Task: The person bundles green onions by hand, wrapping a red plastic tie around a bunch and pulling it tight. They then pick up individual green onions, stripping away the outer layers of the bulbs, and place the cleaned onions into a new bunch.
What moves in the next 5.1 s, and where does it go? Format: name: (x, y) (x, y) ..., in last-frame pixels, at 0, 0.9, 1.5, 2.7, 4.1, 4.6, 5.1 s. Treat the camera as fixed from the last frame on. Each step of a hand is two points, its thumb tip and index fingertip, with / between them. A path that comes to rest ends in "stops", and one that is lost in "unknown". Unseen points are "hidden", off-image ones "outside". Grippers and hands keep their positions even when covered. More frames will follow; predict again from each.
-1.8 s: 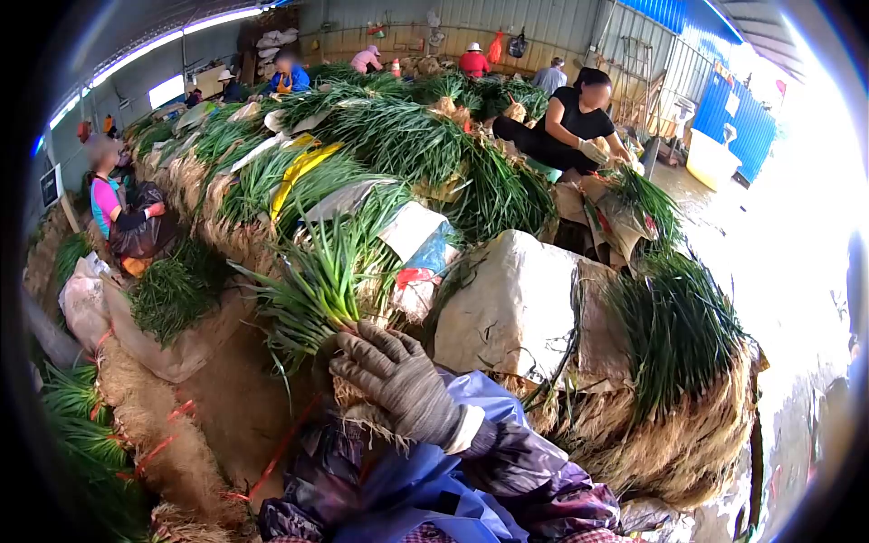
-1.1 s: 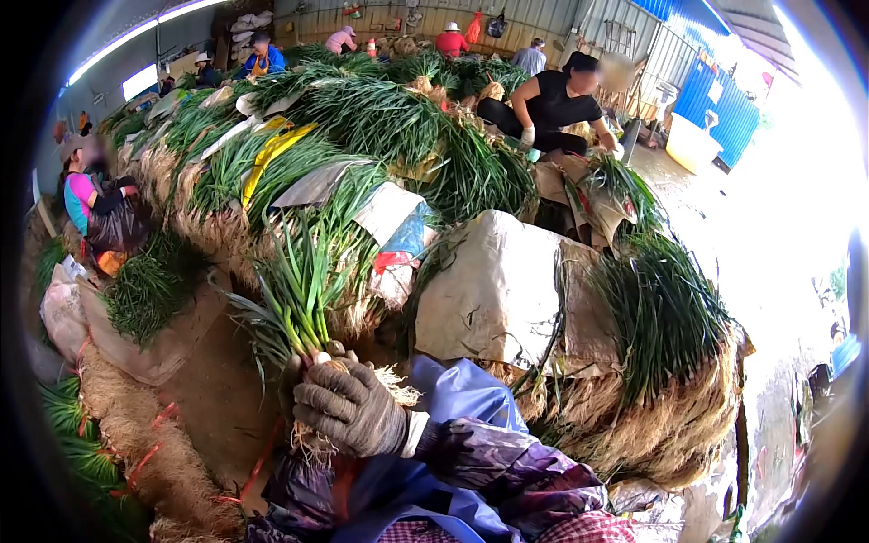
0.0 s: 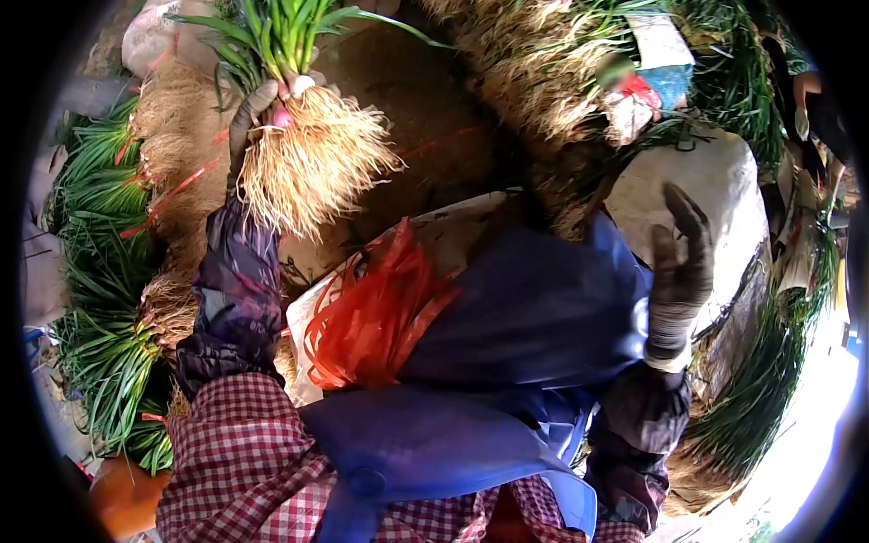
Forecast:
large bunch of green onions: (292, 88) (377, 160) (381, 161) (583, 330) stops
small bunch of green onions: hidden hidden hidden (690, 425) (731, 421) (702, 396) (706, 391)
single green onion: hidden hidden hidden hidden hidden (716, 428) (713, 392)
left hand: (265, 89)/(283, 79) (392, 181)/(402, 192) (402, 186)/(406, 194) (708, 435)/(713, 421) (704, 442)/(684, 449) (692, 427)/(686, 423) (688, 390)/(676, 400)
right hand: (657, 226)/(670, 194) (644, 237)/(646, 223) (648, 243)/(647, 229) (665, 425)/(665, 424) (604, 437)/(602, 436) (684, 445)/(677, 452) (691, 431)/(684, 432)

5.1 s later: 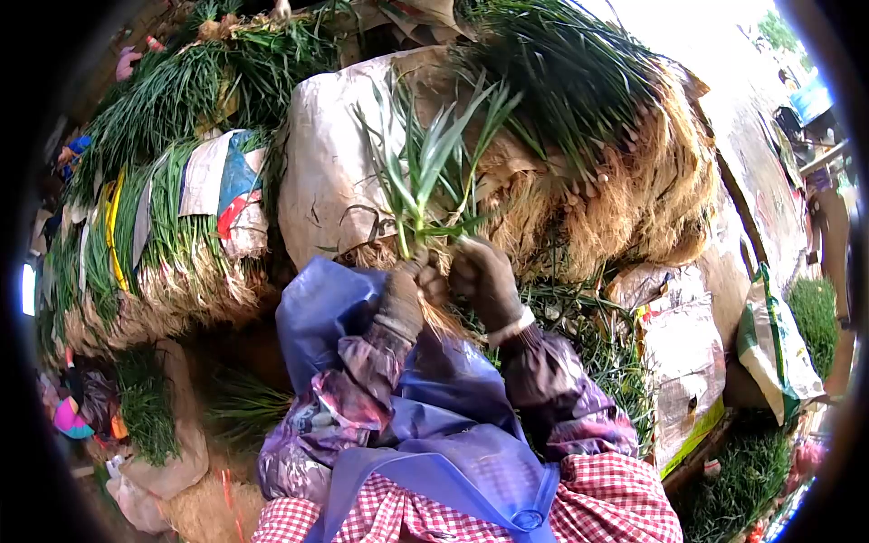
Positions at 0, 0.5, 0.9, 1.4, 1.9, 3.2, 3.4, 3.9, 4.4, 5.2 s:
small bunch of green onions: (414, 224) (421, 227) (382, 229) (401, 243) (389, 246) (402, 248) (399, 253) (401, 254) (419, 246) (414, 241)
single green onion: (421, 210) (427, 220) (379, 216) hidden hidden hidden hidden hidden hidden hidden
single green onion: (472, 176) (472, 176) (472, 176) (472, 176) (477, 239) (445, 239) (443, 237) (434, 238) hidden hidden
single green onion: hidden hidden hidden hidden hidden hidden hidden hidden (482, 198) (431, 217)
left hand: (419, 245)/(425, 263) (422, 259)/(434, 272) (398, 245)/(412, 242) (428, 259)/(428, 260) (415, 261)/(419, 262) (428, 271)/(440, 278) (423, 278)/(435, 289) (420, 282)/(431, 257) (453, 277)/(449, 266) (435, 271)/(448, 271)
right hand: (467, 242)/(464, 254) (450, 236)/(444, 245) (469, 257)/(488, 264) (429, 287)/(432, 286) (486, 240)/(492, 241) (459, 221)/(453, 229) (474, 209)/(464, 217) (495, 314)/(500, 313) (472, 250)/(479, 239) (548, 198)/(555, 202)

